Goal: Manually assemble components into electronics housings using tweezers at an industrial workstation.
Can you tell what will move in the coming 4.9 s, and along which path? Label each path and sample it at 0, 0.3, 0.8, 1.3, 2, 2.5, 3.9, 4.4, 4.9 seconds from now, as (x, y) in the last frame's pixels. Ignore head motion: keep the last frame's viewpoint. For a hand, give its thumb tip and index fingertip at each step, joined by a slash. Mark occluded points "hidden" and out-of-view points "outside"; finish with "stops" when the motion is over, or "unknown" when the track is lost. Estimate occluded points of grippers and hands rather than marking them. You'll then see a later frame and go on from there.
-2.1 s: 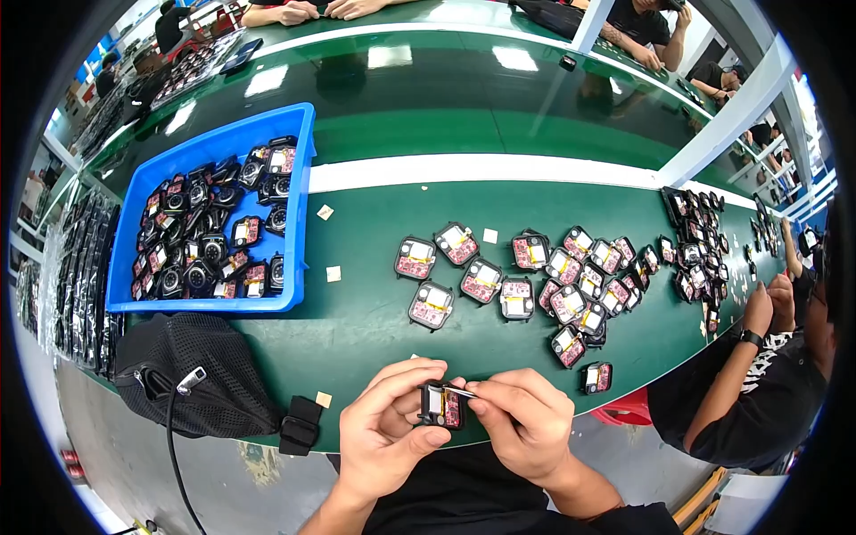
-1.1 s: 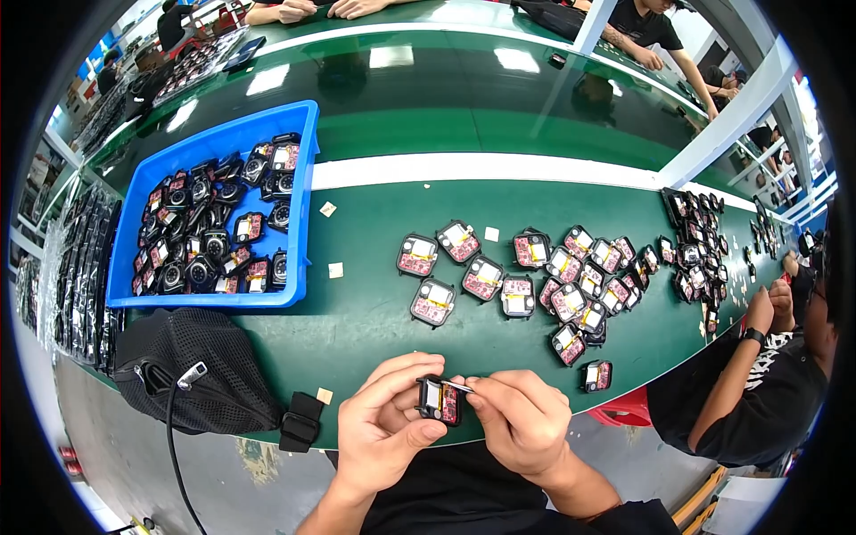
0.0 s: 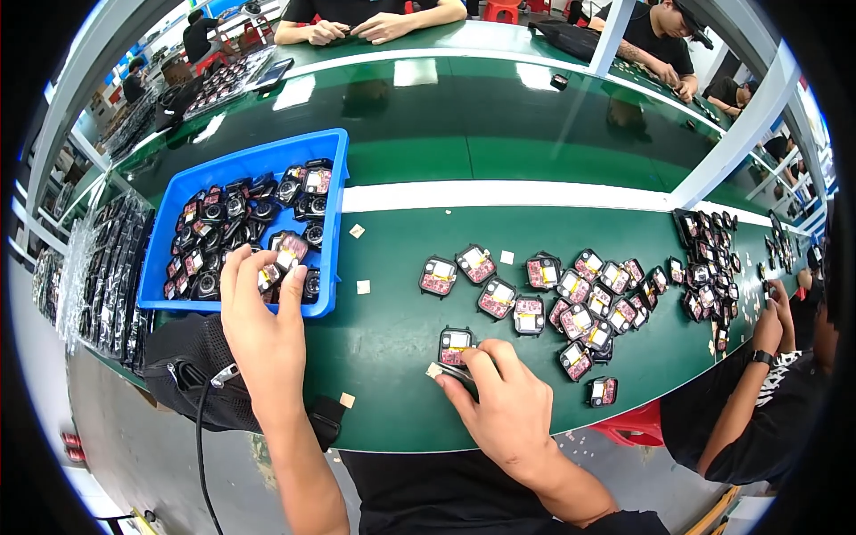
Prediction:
metal tweezers: (455, 373) (455, 382) (491, 421) (471, 386) (470, 388) (469, 390) (509, 380) (509, 398) (504, 391)
black housing with pink circuit board: (288, 250) (298, 234) stops
black housing with pink circuit board: (456, 346) (450, 354) (446, 389) (443, 392) (444, 396) (447, 398) hidden hidden hidden
black housing with pink circuit board: (528, 314) (528, 314) (528, 314) (528, 314) (528, 314) (528, 314) (498, 398) (492, 403) (474, 422)
left hand: (294, 273)/(274, 263) (383, 358)/(366, 333) (457, 413)/(435, 356) (451, 420)/(434, 361) (460, 424)/(440, 364) (461, 425)/(442, 366) (431, 389)/(434, 355) (486, 442)/(481, 396) (495, 458)/(463, 405)
right hand: (445, 380)/(467, 359) (455, 382)/(474, 368) (452, 424)/(478, 388) (474, 395)/(482, 375) (484, 395)/(488, 388) (481, 398)/(485, 390) (488, 391)/(521, 354) (489, 409)/(508, 396) (497, 400)/(481, 414)

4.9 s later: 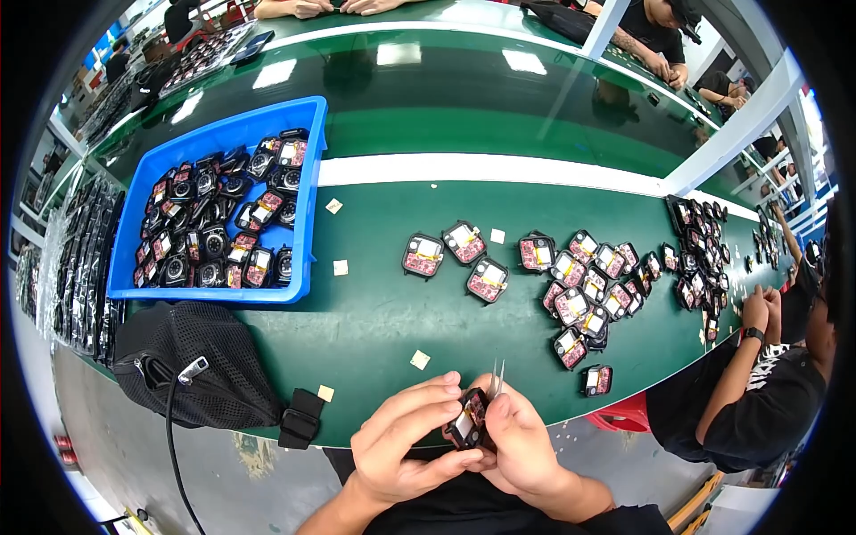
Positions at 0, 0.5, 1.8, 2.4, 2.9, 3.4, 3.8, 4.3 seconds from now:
metal tweezers: (496, 383) (466, 410) (453, 395) (485, 333) (482, 372) (485, 393) (471, 378) (470, 376)
black housing with pink circuit board: (467, 419) (434, 417) (429, 411) (314, 347) (239, 233) stops
black housing with pink circuit board: (487, 280) (487, 280) (487, 280) (486, 279) (467, 343) (449, 387) stops
left hand: (489, 455)/(453, 399) (446, 462)/(414, 382) (441, 446)/(416, 373) (330, 379)/(275, 305) (310, 314)/(288, 280) (457, 422)/(445, 354) stops
right hand: (490, 393)/(472, 407) (462, 421)/(438, 404) (465, 401)/(469, 391) (473, 349)/(491, 310) (462, 372)/(486, 357) (463, 411)/(485, 385) (481, 385)/(489, 372) (478, 382)/(487, 371)

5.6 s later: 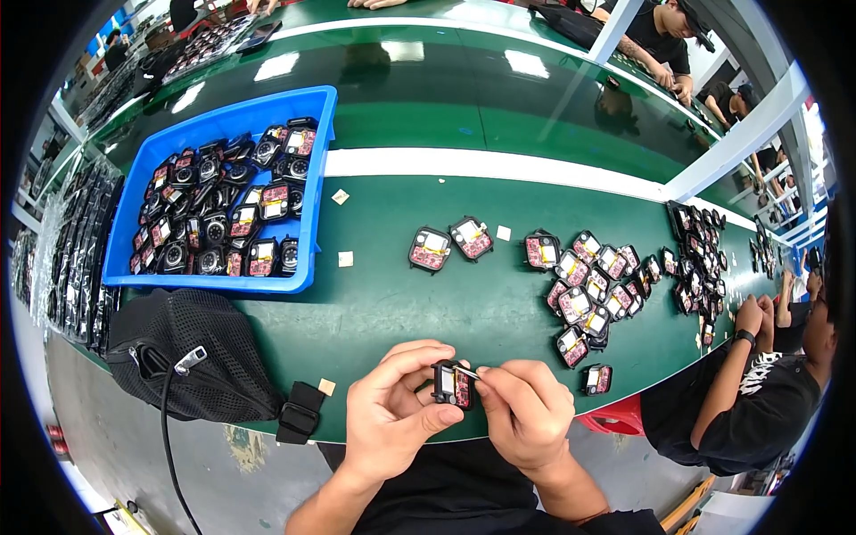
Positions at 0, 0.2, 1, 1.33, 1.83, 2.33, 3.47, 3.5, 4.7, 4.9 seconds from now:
metal tweezers: (468, 372) (467, 368) (452, 356) (473, 376) (506, 409) (512, 394) (463, 393) stops
black housing with pink circuit board: (429, 249) (429, 249) (429, 326) (444, 385) (437, 393) (467, 421) (442, 407) stops
black housing with pink circuit board: (471, 237) (471, 237) (456, 290) (455, 328) stops
left hand: (465, 419)/(449, 352) (454, 417)/(425, 348) (362, 341)/(362, 316) (436, 389)/(430, 359) (433, 398)/(415, 383) (464, 452)/(454, 385) (450, 440)/(430, 372) unknown
right hand: (479, 382)/(484, 371) (481, 376)/(487, 358) (445, 367)/(455, 331) (467, 411)/(466, 382) (482, 414)/(497, 370) (477, 414)/(463, 402) (468, 401)/(481, 389) stops

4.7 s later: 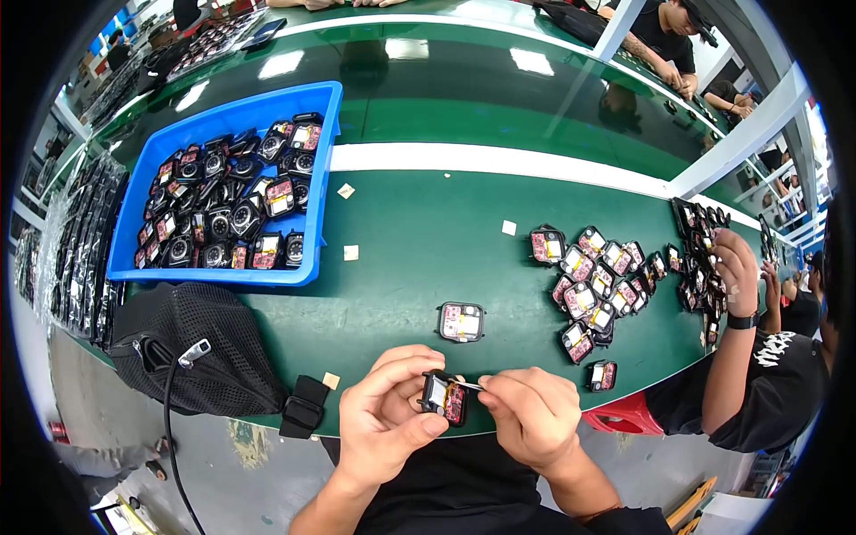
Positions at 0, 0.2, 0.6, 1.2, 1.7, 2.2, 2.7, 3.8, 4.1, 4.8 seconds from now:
metal tweezers: (469, 385) (470, 384) (462, 380) (465, 355) (468, 364) (473, 351) (483, 364) (456, 378) (460, 379) (490, 377)
black housing with pink circuit board: (444, 399) (445, 399) (445, 394) (286, 246) hidden hidden hidden hidden hidden hidden
black housing with pink circuit board: (460, 321) (460, 321) (460, 321) (461, 321) (461, 332) (455, 336) (449, 394) (434, 394) (440, 397) (427, 391)
left hand: (449, 424)/(435, 359) (451, 425)/(437, 361) (452, 423)/(436, 360) (307, 270)/(268, 222) (375, 342)/(373, 325) (432, 381)/(427, 340) (473, 417)/(439, 356) (460, 430)/(428, 351) (460, 431)/(432, 355) (449, 429)/(416, 351)
right hand: (476, 391)/(488, 382) (477, 391)/(488, 380) (471, 387)/(479, 377) (457, 360)/(474, 319) (463, 369)/(474, 341) (457, 352)/(472, 322) (462, 387)/(458, 383) (472, 386)/(475, 372) (471, 387)/(478, 375) (495, 383)/(501, 366)

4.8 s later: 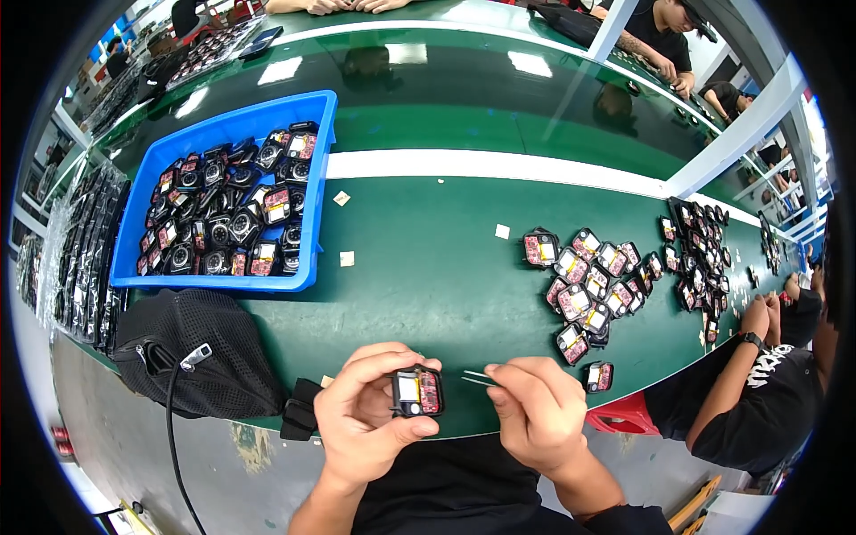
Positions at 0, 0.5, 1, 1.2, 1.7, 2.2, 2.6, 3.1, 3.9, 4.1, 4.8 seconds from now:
metal tweezers: (481, 379) (603, 383) (537, 399) (505, 404) (489, 413) (485, 418) (465, 403) (461, 405) (457, 402) (456, 403) (463, 405)
black housing with pink circuit board: (598, 377) (597, 385) (517, 406) (483, 413) (467, 414) (460, 423) (431, 412) (437, 416) stops
left hand: (441, 430)/(408, 353) (273, 267)/(247, 236) outside unknown
right hand: (488, 385)/(492, 368) (581, 397)/(612, 360) (490, 433)/(523, 380) (463, 442)/(496, 385) (447, 446)/(477, 385) (445, 460)/(462, 393) (468, 411)/(468, 385) (465, 410)/(469, 395) (470, 408)/(474, 395) stops

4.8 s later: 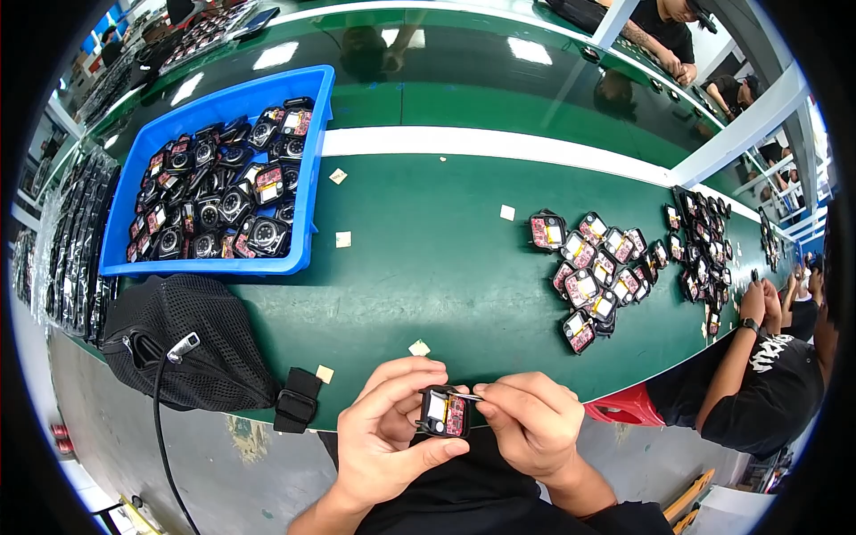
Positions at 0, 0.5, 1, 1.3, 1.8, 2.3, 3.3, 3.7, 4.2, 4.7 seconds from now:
metal tweezers: (468, 396) (462, 390) (577, 348) (566, 373) (526, 380) (474, 387) (472, 386) (475, 387) (495, 373) hidden
black housing with pink circuit board: (444, 412) (444, 405) (291, 269) (280, 205) stops
black housing with pink circuit board: (579, 332) (579, 332) (577, 331) (565, 346) (482, 395) (444, 401) (451, 398) (454, 400) (396, 380) hidden
black housing with pink circuit board: (580, 288) (580, 288) (580, 288) (580, 288) (580, 288) (580, 288) (580, 288) (580, 288) (580, 288) (557, 298)
left hand: (466, 446)/(443, 375) (464, 441)/(440, 372) (324, 296)/(268, 234) (274, 230)/(242, 190) (483, 435)/(455, 357) (463, 435)/(441, 359) (469, 434)/(449, 358) (472, 434)/(453, 360) (424, 424)/(385, 340) (246, 234)/(219, 197)
right hand: (475, 399)/(482, 389) (474, 396)/(480, 385) (554, 374)/(588, 333) (550, 376)/(570, 351) (477, 426)/(497, 400) (485, 394)/(490, 370) (489, 392)/(490, 381) (488, 393)/(490, 382) (512, 377)/(511, 364) (539, 330)/(562, 300)

